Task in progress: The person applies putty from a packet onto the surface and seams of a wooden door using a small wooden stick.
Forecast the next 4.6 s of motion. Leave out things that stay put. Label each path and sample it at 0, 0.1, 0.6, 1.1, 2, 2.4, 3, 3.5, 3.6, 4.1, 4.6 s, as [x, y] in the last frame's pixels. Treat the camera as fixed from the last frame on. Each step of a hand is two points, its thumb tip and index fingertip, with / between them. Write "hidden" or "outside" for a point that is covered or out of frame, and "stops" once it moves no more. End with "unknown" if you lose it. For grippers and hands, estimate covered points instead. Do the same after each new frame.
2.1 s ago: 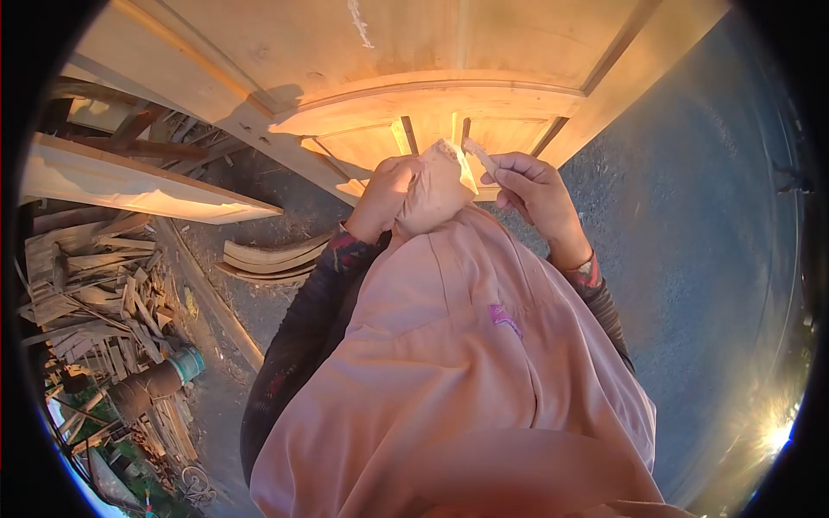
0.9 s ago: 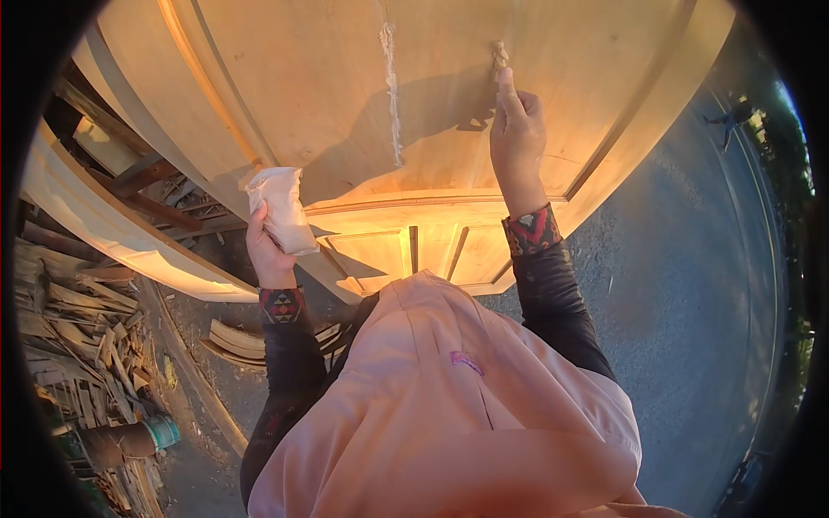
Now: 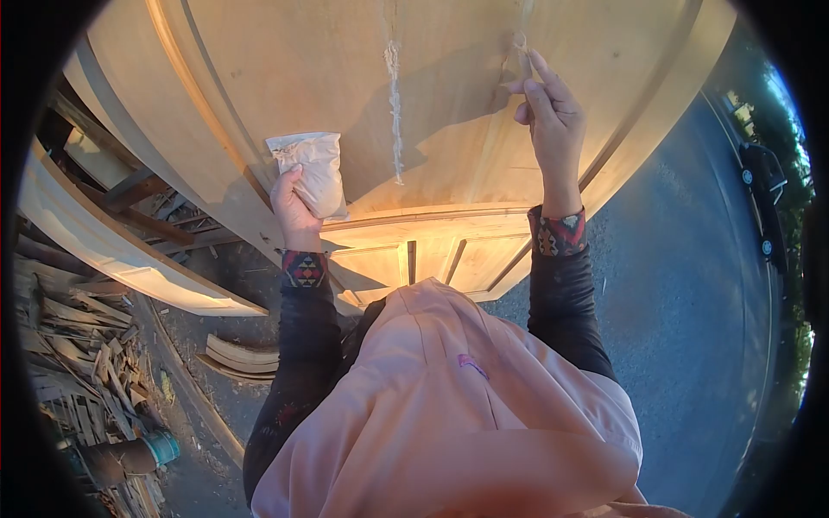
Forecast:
small wooden stick: [525, 67] [525, 68] [516, 79] [525, 46] [514, 49] [518, 48] [520, 47] [528, 48] [516, 42] [523, 51] [526, 58]
right hand: [531, 83]/[530, 57] [530, 82]/[531, 57] [518, 106]/[520, 77] [531, 81]/[533, 50] [507, 92]/[508, 59] [511, 92]/[519, 55] [518, 96]/[521, 56] [516, 103]/[530, 61] [509, 90]/[515, 52] [513, 107]/[525, 63] [515, 114]/[527, 70]

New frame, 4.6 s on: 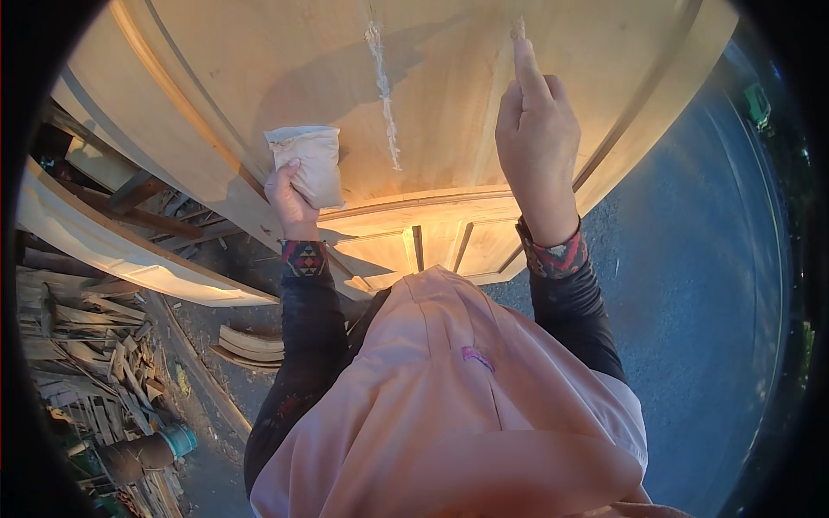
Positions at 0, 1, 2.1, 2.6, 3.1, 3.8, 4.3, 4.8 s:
small wooden stick: [521, 31] [503, 51] [470, 25] [385, 20] [432, 30] [563, 117] [519, 120] [493, 71]
right hand: [513, 92]/[523, 45] [494, 99]/[504, 59] [477, 80]/[471, 32] [403, 70]/[388, 28] [436, 59]/[435, 29] [555, 128]/[551, 111] [522, 127]/[521, 102] [494, 105]/[495, 76]

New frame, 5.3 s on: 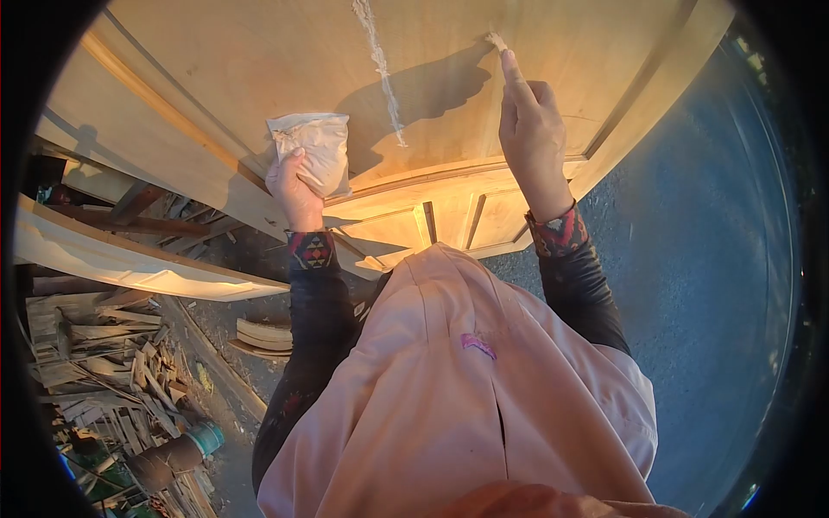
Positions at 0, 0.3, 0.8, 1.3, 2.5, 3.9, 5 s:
small wooden stick: [500, 47] [508, 32] [512, 50] [500, 57] [501, 37] [502, 76] [513, 78]
right hand: [508, 96]/[504, 57] [512, 74]/[507, 40] [516, 74]/[520, 46] [499, 102]/[496, 67] [500, 85]/[502, 47] [502, 113]/[505, 82] [523, 95]/[512, 95]

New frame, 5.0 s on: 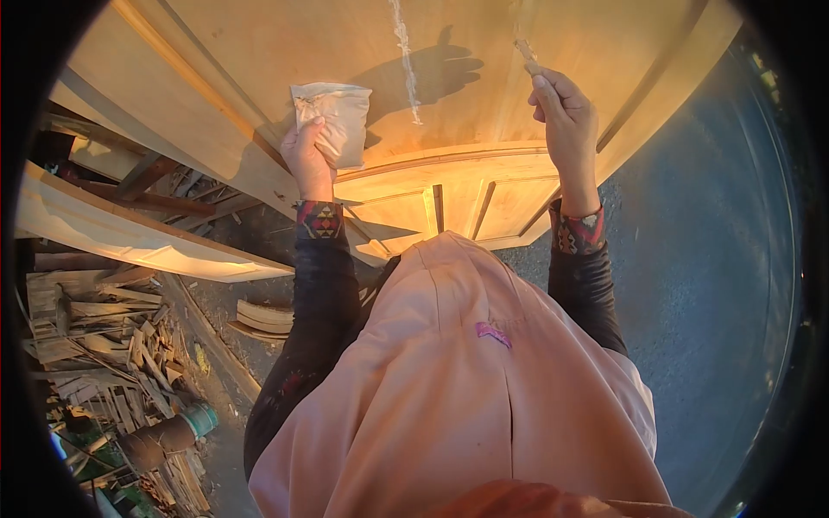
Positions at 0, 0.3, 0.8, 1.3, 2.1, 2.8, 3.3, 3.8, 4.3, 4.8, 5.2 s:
white putty packet: [335, 123] [427, 169] [496, 268] [503, 267] [515, 271] [513, 285] [503, 276] [500, 263] [482, 264] [455, 255] [439, 242]
small wooden stick: [530, 61] [492, 130] [535, 212] [542, 243] [552, 249] [546, 245] [530, 256] [511, 259] [505, 248] [550, 96] [536, 24]
left hand: [315, 120]/[319, 112] [407, 162]/[416, 157] [494, 259]/[494, 256] [518, 289]/[509, 263] [519, 288]/[508, 276] [518, 290]/[510, 281] [498, 275]/[497, 263] [500, 269]/[488, 259] [475, 262]/[471, 256] [444, 251]/[449, 242] [427, 237]/[434, 232]
right hand: [539, 77]/[529, 77] [500, 149]/[494, 146] [546, 230]/[547, 216] [519, 277]/[508, 262] [529, 275]/[524, 271] [524, 278]/[514, 268] [547, 262]/[536, 244] [524, 267]/[515, 256] [515, 250]/[503, 248] [556, 86]/[547, 64] [541, 42]/[540, 22]

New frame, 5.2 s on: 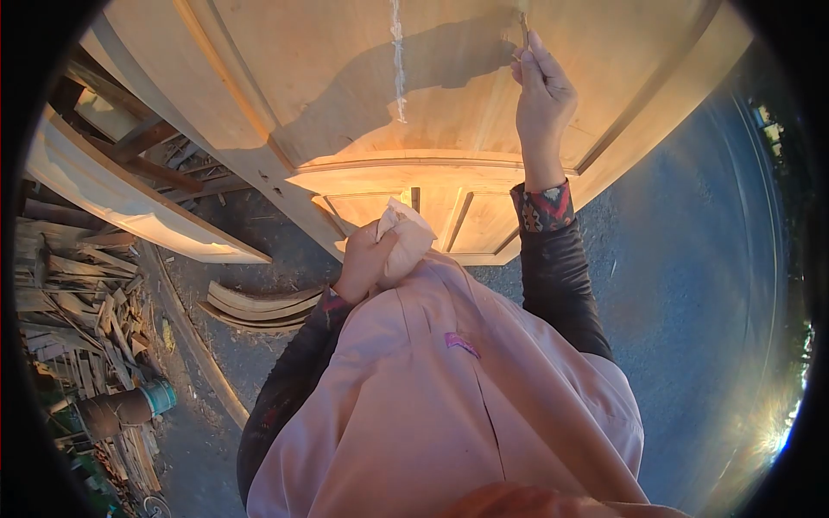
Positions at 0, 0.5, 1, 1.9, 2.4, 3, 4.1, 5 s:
small wooden stick: [525, 36] [512, 43] [508, 50] [502, 66] [509, 68] [504, 74] [504, 77] [502, 84]
left hand: [394, 232]/[402, 229] [392, 217]/[401, 216] [392, 216]/[399, 214] [396, 218]/[403, 219] [394, 221]/[400, 222] [393, 225]/[400, 225] [389, 220]/[396, 218] [387, 218]/[395, 217]
right hand: [526, 53]/[529, 35] [514, 79]/[513, 54] [500, 87]/[507, 56] [498, 101]/[500, 73] [506, 88]/[504, 63] [501, 107]/[502, 78] stops

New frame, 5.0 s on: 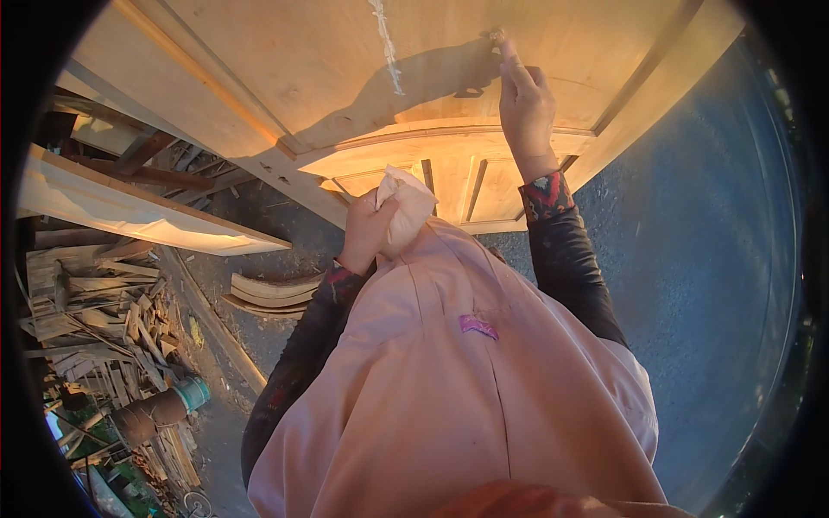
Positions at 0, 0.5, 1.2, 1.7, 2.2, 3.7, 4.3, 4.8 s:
white putty packet: [408, 207] [408, 209] [401, 210] [401, 210] [388, 207] [380, 211] [386, 216] [397, 213]
small wooden stick: [503, 44] [500, 39] [500, 28] [505, 11] [509, 45] [507, 22] [498, 45] [500, 97]
left hand: [396, 196]/[404, 194] [396, 201]/[403, 198] [392, 199]/[399, 198] [390, 201]/[397, 200] [379, 198]/[389, 195] [369, 201]/[377, 200] [376, 202]/[383, 204] [387, 203]/[392, 202]
right hand: [504, 71]/[503, 43] [501, 71]/[503, 43] [492, 66]/[497, 33] [509, 52]/[506, 17] [508, 63]/[515, 45] [498, 72]/[506, 25] [483, 88]/[500, 54] [494, 129]/[503, 95]

